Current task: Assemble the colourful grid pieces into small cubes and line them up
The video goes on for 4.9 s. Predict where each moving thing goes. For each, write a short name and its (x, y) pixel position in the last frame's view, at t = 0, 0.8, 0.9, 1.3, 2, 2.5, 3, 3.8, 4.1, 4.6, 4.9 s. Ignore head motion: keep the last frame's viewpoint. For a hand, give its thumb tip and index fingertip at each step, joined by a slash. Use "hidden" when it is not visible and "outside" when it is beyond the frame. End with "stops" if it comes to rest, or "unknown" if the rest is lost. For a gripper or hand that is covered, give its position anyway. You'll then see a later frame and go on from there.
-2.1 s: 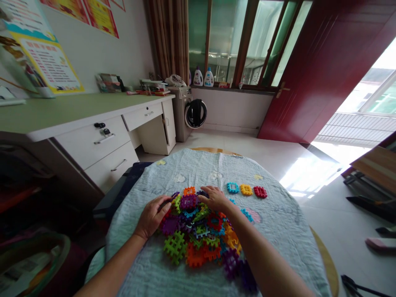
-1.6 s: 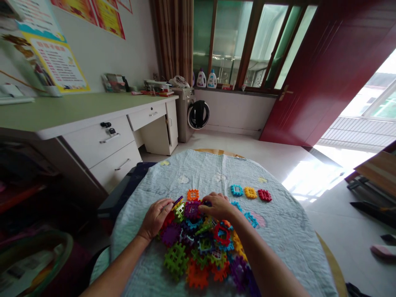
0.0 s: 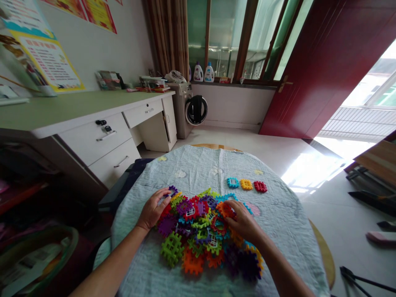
orange square grid piece: (224, 210) (222, 209) (222, 209) (226, 208) (225, 213) (223, 183) (218, 182) stops
right hand: (228, 218)/(223, 204) (217, 211)/(226, 209) (217, 211)/(226, 210) (223, 213)/(225, 206) (224, 219)/(223, 211) (221, 188)/(221, 179) (217, 188)/(219, 180) (218, 186)/(216, 177) (225, 175)/(225, 167) (218, 184)/(217, 176) (243, 180)/(242, 171)

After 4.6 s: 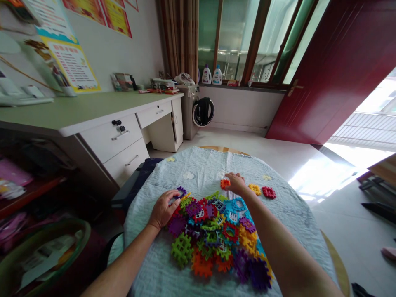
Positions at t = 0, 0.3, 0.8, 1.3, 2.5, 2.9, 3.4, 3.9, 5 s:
light blue square grid piece: (238, 205) (238, 205) (238, 205) (238, 205) (238, 205) (238, 205) (238, 205) (238, 205) (266, 213)
left hand: (179, 199)/(180, 196) (178, 199)/(180, 195) (173, 194)/(173, 192) (170, 194)/(170, 194) (169, 193)/(168, 194) (169, 194)/(169, 194) stops
right hand: (226, 187)/(225, 179) (253, 185)/(251, 176) (268, 230)/(263, 221) (266, 224)/(261, 217) (257, 220)/(250, 214) (261, 214)/(260, 207) (257, 220)/(255, 207) (257, 218)/(252, 205) (267, 218)/(262, 211)

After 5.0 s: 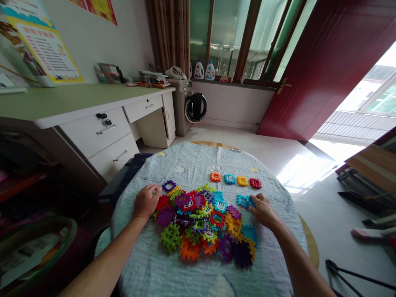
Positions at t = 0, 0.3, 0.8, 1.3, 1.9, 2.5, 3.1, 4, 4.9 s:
light blue square grid piece: (243, 200) (243, 200) (243, 200) (243, 200) (243, 201) (229, 179) stops
light blue square grid piece: (251, 202) (252, 204) (248, 205) (244, 199) (243, 199) (229, 178) stops
purple square grid piece: (234, 212) (234, 212) (234, 212) (234, 212) (234, 212) (234, 212) (234, 212) (232, 205) (239, 206)
right hand: (252, 206)/(249, 200) (251, 211)/(250, 200) (249, 212)/(244, 198) (241, 205)/(242, 196) (243, 206)/(241, 197) (230, 183)/(228, 175) (231, 192)/(228, 181) (236, 210)/(229, 201) (246, 210)/(243, 201)

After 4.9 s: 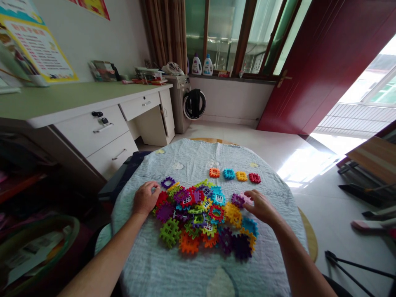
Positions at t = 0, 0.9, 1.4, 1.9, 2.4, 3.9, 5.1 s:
purple square grid piece: (238, 200) (235, 194) (235, 196) (235, 196) (235, 196) (235, 193) (200, 171)
purple square grid piece: (226, 240) (226, 240) (226, 240) (227, 241) (238, 195) (235, 191) (200, 170)
right hand: (245, 204)/(242, 196) (238, 202)/(238, 200) (244, 239)/(233, 234) (229, 237)/(224, 235) (240, 195)/(241, 196) (232, 196)/(235, 190) (199, 176)/(201, 169)

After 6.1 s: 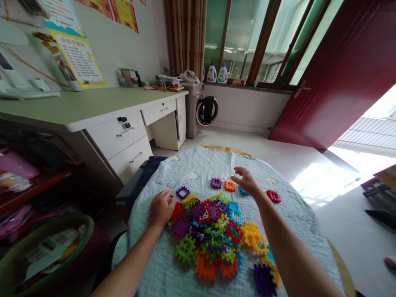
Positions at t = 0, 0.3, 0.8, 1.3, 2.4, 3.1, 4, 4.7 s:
yellow square grid piece: (252, 237) (252, 237) (252, 237) (254, 234) (258, 228) (265, 223) (266, 228) (262, 228)
right hand: (232, 177)/(233, 170) (224, 191)/(223, 179) (252, 214)/(248, 204) (256, 245)/(248, 225) (255, 227)/(255, 224) (262, 224)/(259, 221) (264, 235)/(263, 225) (259, 235)/(258, 221)

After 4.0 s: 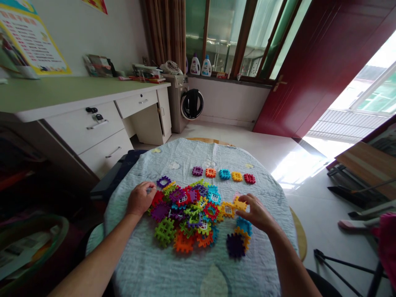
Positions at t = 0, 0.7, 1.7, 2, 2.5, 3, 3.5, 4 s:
yellow square grid piece: (240, 205) (236, 205) (240, 202) (244, 190) (238, 174) stops
right hand: (238, 211)/(237, 203) (233, 211)/(233, 200) (237, 207)/(240, 201) (241, 194)/(242, 184) (237, 180)/(236, 171) (236, 181)/(235, 170) (245, 204)/(242, 196) (247, 219)/(244, 219)

